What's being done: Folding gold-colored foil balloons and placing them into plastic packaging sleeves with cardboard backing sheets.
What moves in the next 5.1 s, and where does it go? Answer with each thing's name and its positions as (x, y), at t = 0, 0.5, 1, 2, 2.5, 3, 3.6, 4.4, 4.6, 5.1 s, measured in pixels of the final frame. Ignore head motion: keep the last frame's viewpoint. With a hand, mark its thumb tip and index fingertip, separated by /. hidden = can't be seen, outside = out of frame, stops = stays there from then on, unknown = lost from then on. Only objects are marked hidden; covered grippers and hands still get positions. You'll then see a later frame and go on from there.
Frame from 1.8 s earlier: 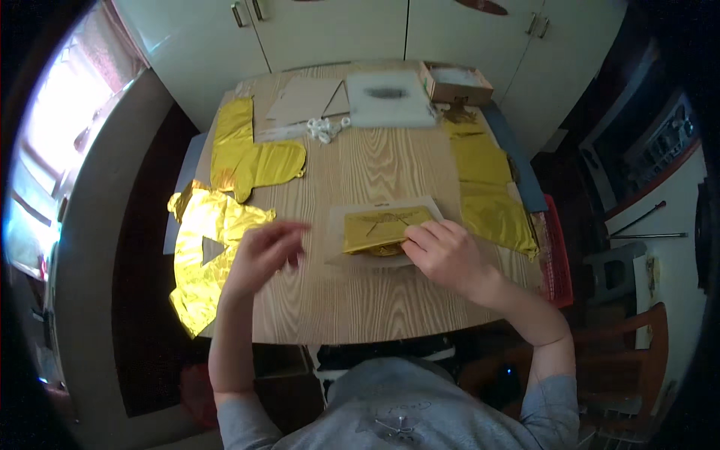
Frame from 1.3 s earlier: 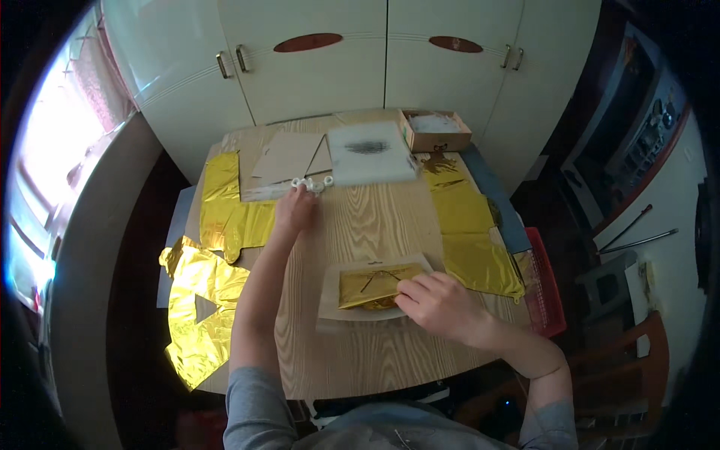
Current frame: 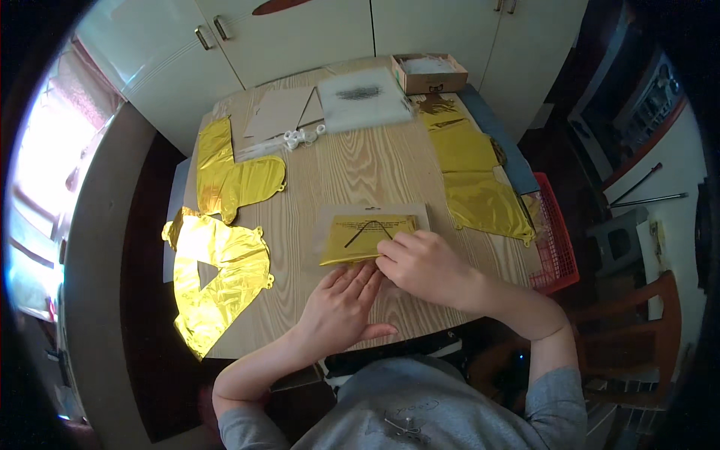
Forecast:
plastic sleeve with folded gold balloon and cardboard backing: (369, 237) (371, 242) (376, 254) (377, 255) (376, 255) (373, 251) (374, 256) (374, 256) (374, 256) (372, 272)
clear plastic straw: hidden hidden hidden hidden hidden (283, 306) (287, 303) (291, 282) (308, 298) (326, 318)
small white ribbon coil: hidden hidden hidden hidden hidden (308, 188) (308, 188) (308, 132) (317, 141) (317, 141)
left hand: (393, 327)/(376, 270) (402, 317)/(381, 277) (332, 314)/(323, 294) (294, 148)/(286, 148) (280, 184)/(268, 181) (274, 284)/(270, 283) (283, 303)/(278, 298) (286, 303)/(282, 301) (299, 321)/(295, 317) (319, 348)/(315, 344)
right hand: (396, 271)/(393, 265) (394, 284)/(390, 276) (397, 302)/(389, 292) (396, 320)/(386, 300) (400, 314)/(391, 299) (387, 289)/(372, 274) (289, 226)/(279, 223) (308, 141)/(306, 118) (328, 197)/(329, 176) (347, 262)/(338, 232)

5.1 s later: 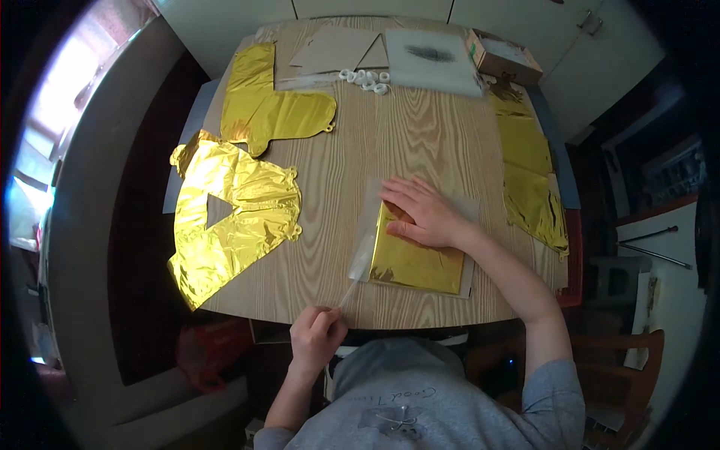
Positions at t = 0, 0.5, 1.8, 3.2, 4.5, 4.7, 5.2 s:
plastic sleeve with folded gold balloon and cardboard backing: (417, 247) hidden (418, 256) (415, 252) (416, 262) (415, 262) (410, 255)
clear plastic straw: (352, 286) (363, 300) (365, 266) (364, 263) (367, 280) stops
left hand: (336, 317)/(335, 314) (356, 330)/(353, 331) (361, 312)/(364, 288) (367, 305)/(372, 289) (346, 329)/(366, 308) (346, 330)/(365, 307) (357, 328)/(367, 309)

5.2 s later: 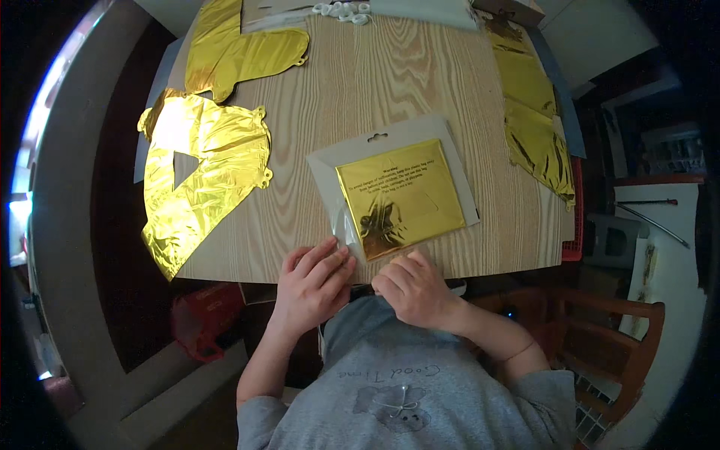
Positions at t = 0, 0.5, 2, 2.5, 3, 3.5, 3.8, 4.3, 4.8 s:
plastic sleeve with folded gold balloon and cardboard backing: (398, 196) (398, 194) (403, 212) (400, 218) (400, 218) (399, 222) stops
left hand: (343, 283)/(352, 260) (345, 279)/(353, 259) (343, 282)/(345, 272) (337, 280)/(341, 272) (338, 281)/(339, 270) (338, 280)/(341, 281) (340, 282)/(337, 281) (337, 277)/(330, 280) (343, 285)/(340, 281)
right hand: (381, 291)/(382, 286) (359, 287)/(366, 280) (607, 249)/(602, 248) (457, 265)/(449, 243) (463, 297)/(463, 264) (461, 281)/(466, 267) (461, 279)/(468, 272) stops

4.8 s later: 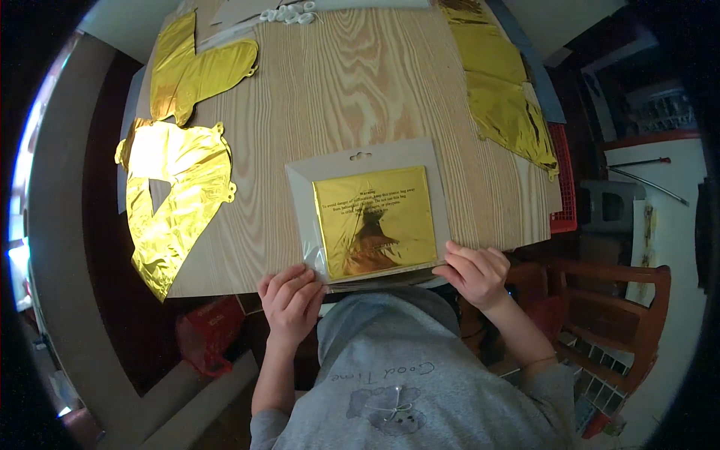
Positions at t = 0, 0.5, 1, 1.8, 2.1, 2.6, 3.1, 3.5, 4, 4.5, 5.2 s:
plastic sleeve with folded gold balloon and cardboard backing: (372, 218) (373, 217) (372, 216) (373, 213) (370, 211) (370, 208) (370, 208) (368, 206) (367, 207) (365, 205) (363, 201)
left hand: (323, 286)/(317, 283) (318, 280)/(313, 282) (316, 275)/(310, 282) (311, 263)/(302, 277) (296, 265)/(290, 266) (370, 289)/(358, 247) (356, 286)/(342, 244) (384, 238)/(365, 185) (392, 242)/(352, 180) (368, 223)/(340, 174) (308, 211)/(288, 174)
right hand: (438, 264)/(450, 257) (437, 259)/(452, 258) (434, 258)/(453, 261) (443, 251)/(444, 235) (457, 250)/(449, 235) (410, 277)/(387, 255) (449, 263)/(432, 239) (393, 220)/(378, 185) (397, 213)/(385, 177) (395, 209)/(391, 168) (393, 201)/(391, 162)

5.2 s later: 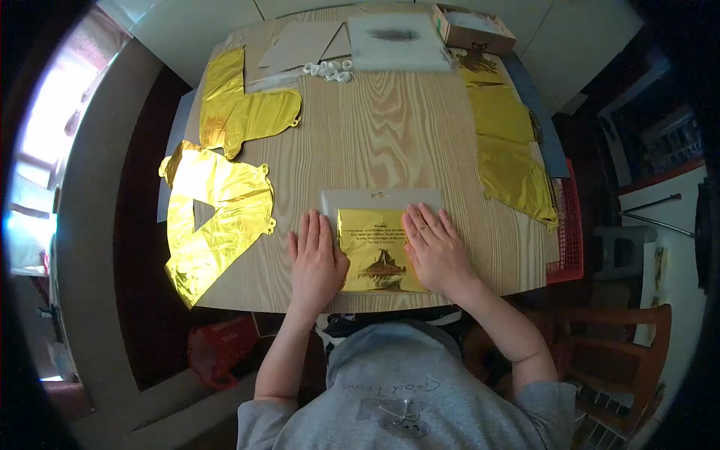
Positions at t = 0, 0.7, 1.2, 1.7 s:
left hand: (334, 251)/(320, 217) (345, 240)/(321, 198) (341, 264)/(301, 203) (337, 266)/(302, 204)
right hand: (407, 248)/(408, 215) (407, 244)/(409, 210) (448, 225)/(463, 193) (456, 242)/(459, 211)

